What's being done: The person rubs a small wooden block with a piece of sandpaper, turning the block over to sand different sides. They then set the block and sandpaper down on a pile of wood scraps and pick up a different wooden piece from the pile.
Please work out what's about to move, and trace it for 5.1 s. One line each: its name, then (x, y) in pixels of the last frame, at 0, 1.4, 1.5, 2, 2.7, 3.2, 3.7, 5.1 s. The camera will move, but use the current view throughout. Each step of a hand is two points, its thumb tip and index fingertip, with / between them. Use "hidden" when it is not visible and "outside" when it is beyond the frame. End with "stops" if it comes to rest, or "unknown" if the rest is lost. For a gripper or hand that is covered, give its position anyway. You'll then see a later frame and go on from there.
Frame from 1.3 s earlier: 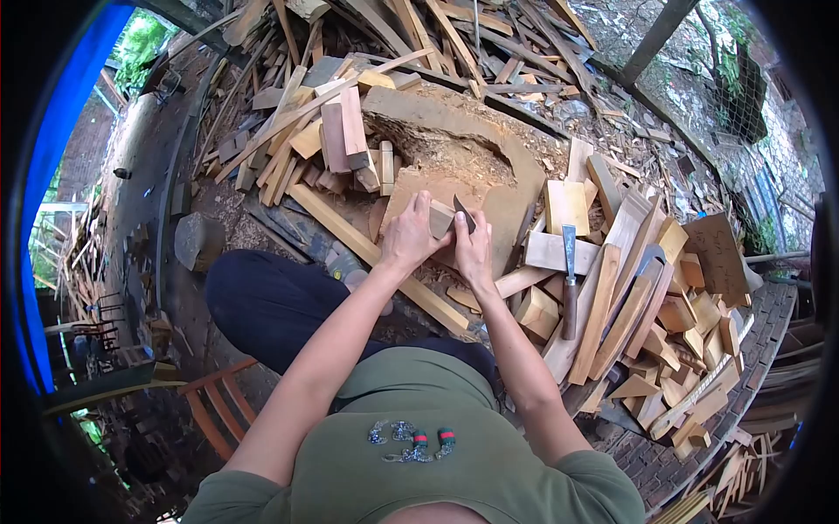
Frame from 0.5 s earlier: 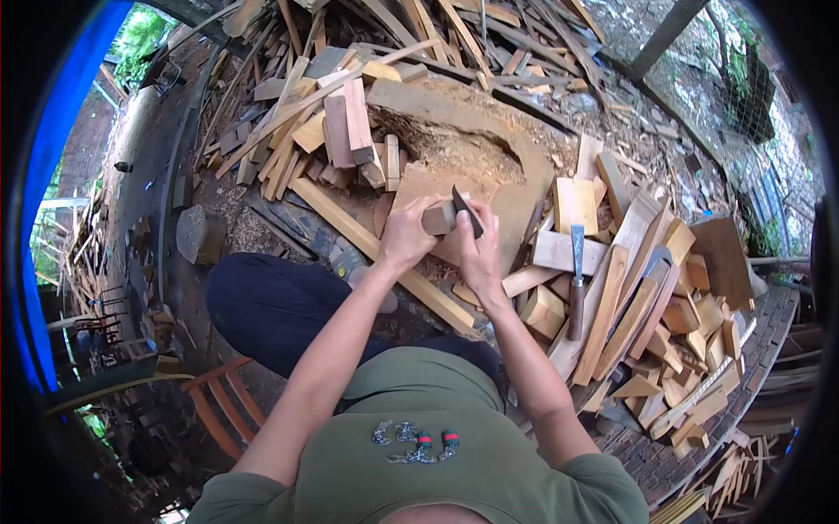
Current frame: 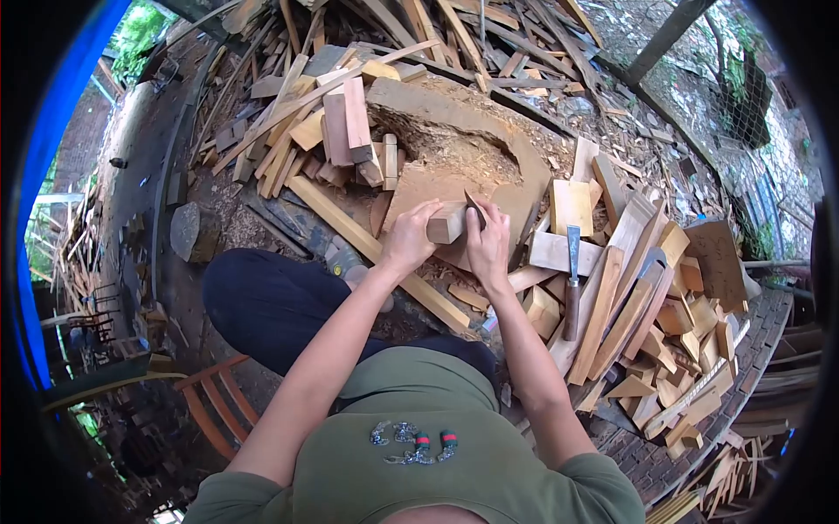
right hand: (469, 218)/(469, 202) (454, 223)/(452, 205) (464, 214)/(463, 198) (450, 228)/(446, 209) (466, 211)/(466, 193) (452, 235)/(449, 215) (459, 233)/(457, 214) (481, 223)/(479, 211)

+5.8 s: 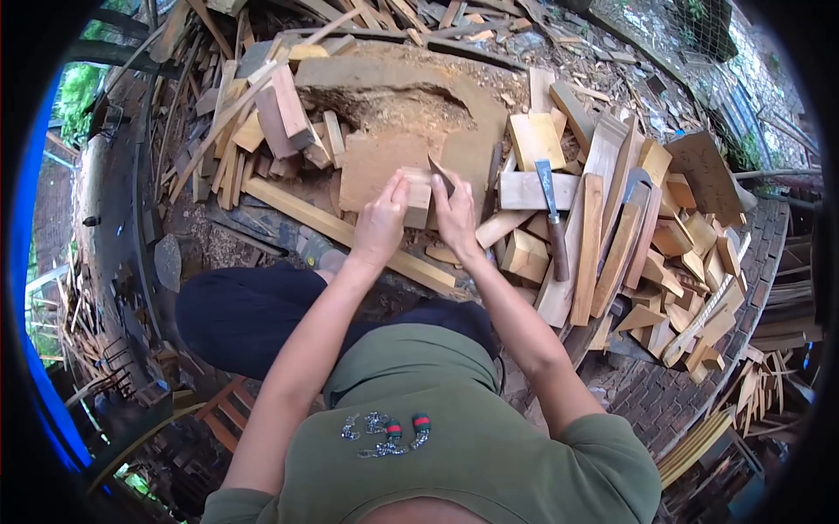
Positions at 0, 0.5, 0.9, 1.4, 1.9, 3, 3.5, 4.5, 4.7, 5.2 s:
small wooden block: (417, 198) (415, 196) (415, 198) (415, 196) (415, 201) (412, 186) (401, 186) (392, 185) (406, 184) (387, 188)
dark piece of sandpaper: (440, 176) (441, 193) (440, 188) (440, 213) (436, 194) (461, 162) (431, 185) (423, 175) (443, 171) (419, 175)
left hand: (394, 203)/(404, 179) (393, 205)/(402, 177) (389, 211)/(403, 180) (391, 211)/(404, 180) (391, 213)/(407, 184) (413, 208)/(403, 180) (416, 193)/(406, 181) (415, 193)/(410, 181) (418, 202)/(409, 189) (409, 199)/(404, 185)
right hand: (436, 181)/(438, 167) (434, 197)/(433, 178) (435, 195)/(435, 176) (432, 220)/(430, 198) (430, 200)/(427, 180) (458, 163)/(448, 174) (418, 190)/(417, 168) (408, 187)/(406, 166) (431, 177)/(428, 158) (410, 186)/(404, 168)

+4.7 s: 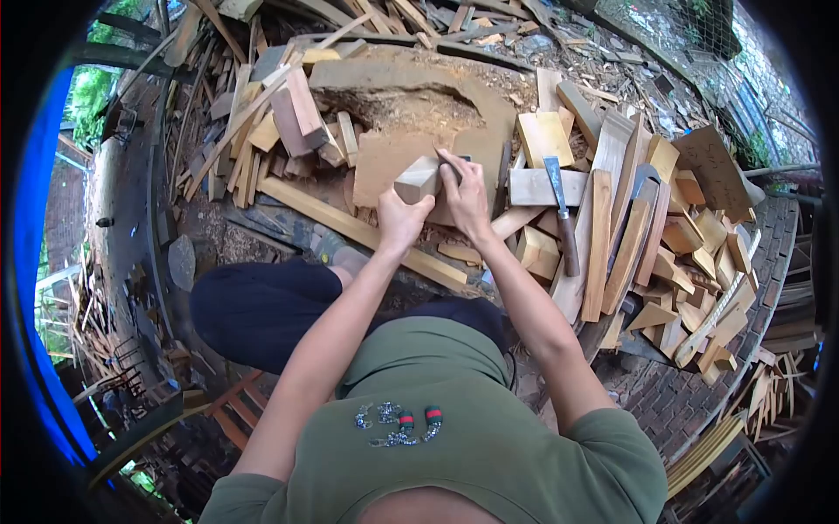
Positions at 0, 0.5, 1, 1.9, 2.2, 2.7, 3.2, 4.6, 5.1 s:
small wooden block: (417, 179) (398, 184) (423, 205) (410, 190) (412, 194) (422, 199) (410, 191) (406, 192) (398, 185)
dark piece of sandpaper: (452, 166) (430, 169) (452, 169) (443, 207) (456, 194) (459, 183) (446, 184) (398, 181) (413, 165)
left hand: (429, 196)/(420, 184) (420, 193)/(415, 181) (417, 192)/(424, 188) (431, 197)/(419, 184) (428, 188)/(413, 178) (423, 195)/(432, 197) (408, 214)/(397, 172) (419, 197)/(414, 189) (414, 189)/(412, 179)
right hand: (441, 172)/(438, 154) (420, 180)/(414, 163) (441, 175)/(434, 182) (446, 189)/(425, 189) (473, 186)/(453, 185) (471, 185)/(462, 180) (440, 199)/(444, 188) (418, 196)/(400, 167) (429, 186)/(416, 158)

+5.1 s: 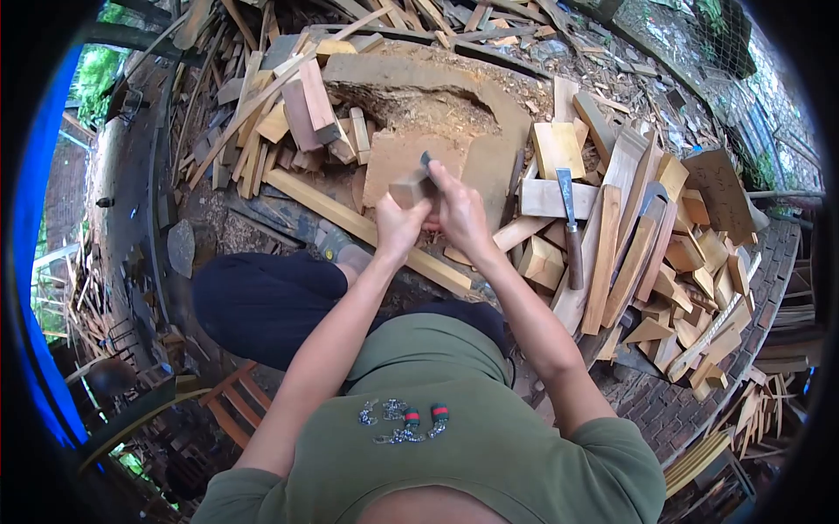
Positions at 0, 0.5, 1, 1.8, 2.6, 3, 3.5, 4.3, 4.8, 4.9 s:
small wooden block: (412, 190) (418, 187) (420, 191) (409, 196) (408, 202) (422, 190) (433, 198) (447, 199) (431, 193) (432, 188)
dark piece of sandpaper: (429, 170) (440, 168) (439, 170) (428, 178) (417, 187) (444, 169) (475, 182) (465, 170) (444, 172) (450, 165)
left hand: (428, 195)/(426, 185) (432, 197)/(429, 188) (435, 200)/(433, 190) (432, 200)/(429, 192) (428, 207)/(425, 200) (434, 206)/(429, 196) (428, 216)/(421, 176) (426, 211)/(429, 181) (437, 211)/(421, 147) (442, 212)/(413, 156)
right hand: (443, 193)/(432, 163) (456, 191)/(442, 164) (452, 195)/(444, 168) (440, 206)/(429, 176) (437, 208)/(421, 176) (455, 187)/(448, 165) (472, 191)/(465, 175) (476, 190)/(462, 167) (461, 197)/(449, 168) (463, 192)/(454, 163)

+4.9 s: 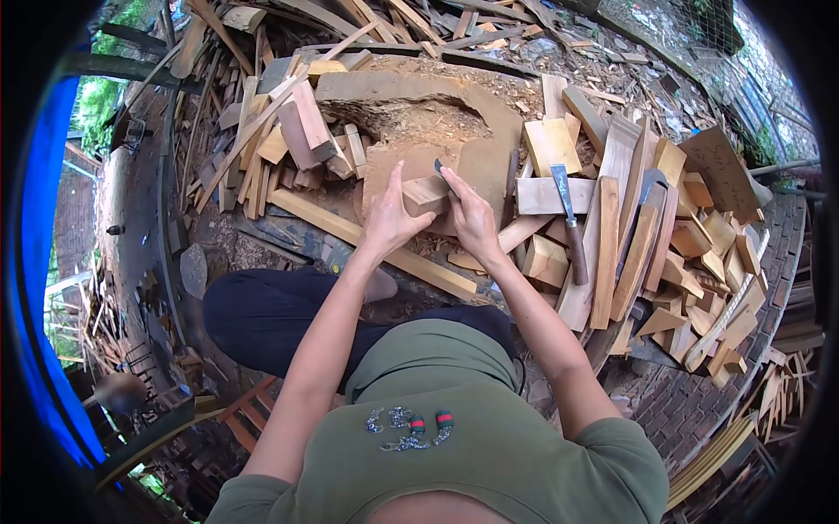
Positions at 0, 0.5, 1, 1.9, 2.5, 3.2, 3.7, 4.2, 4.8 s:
small wooden block: (425, 195) (416, 200) (423, 188) (420, 188) (418, 192) (409, 199) (430, 201) (437, 205) (420, 175)
dark piece of sandpaper: (440, 172) (424, 193) (444, 163) (441, 162) (436, 159) (413, 173) (471, 163) (466, 174) (441, 177)
left hand: (436, 218)/(404, 165) (435, 204)/(404, 171) (436, 207)/(414, 162) (422, 197)/(411, 169) (416, 202)/(409, 176) (415, 204)/(412, 179) (416, 217)/(421, 181) (453, 231)/(418, 168) (434, 192)/(414, 153)
right hand: (456, 197)/(445, 169) (444, 217)/(430, 184) (448, 169)/(445, 161) (441, 174)/(440, 155) (428, 171)/(423, 154) (417, 192)/(407, 170) (473, 166)/(465, 175) (463, 182)/(462, 185) (455, 202)/(444, 170)

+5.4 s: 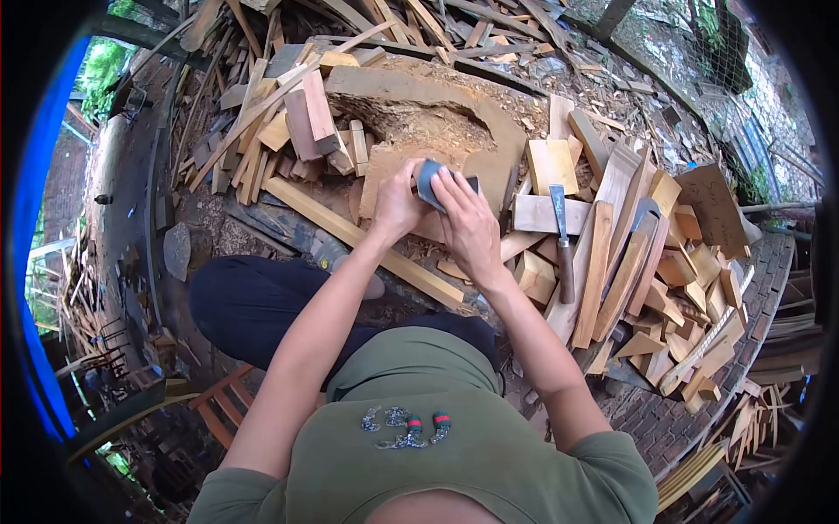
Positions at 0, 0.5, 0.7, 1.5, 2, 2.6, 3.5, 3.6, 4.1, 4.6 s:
small wooden block: (417, 181) (423, 181) (421, 180) (423, 179) (425, 178) (436, 179) (437, 200) stops
dark piece of sandpaper: (434, 183) (429, 154) (439, 188) (441, 189) (444, 185) (441, 142) (480, 195) (471, 190) (444, 181) (440, 170)
left hand: (435, 193)/(423, 162) (439, 193)/(428, 162) (437, 193)/(426, 160) (445, 193)/(431, 161) (447, 195)/(435, 162) (452, 197)/(433, 161) (443, 218)/(430, 163) (443, 219)/(436, 170) (446, 211)/(437, 182) (447, 200)/(432, 181)
right hand: (445, 211)/(437, 175) (434, 186)/(431, 149) (445, 212)/(442, 175) (448, 210)/(444, 177) (452, 212)/(449, 180) (440, 158)/(443, 160) (481, 206)/(477, 210) (469, 203)/(468, 189) (449, 207)/(447, 177) (446, 199)/(443, 171)

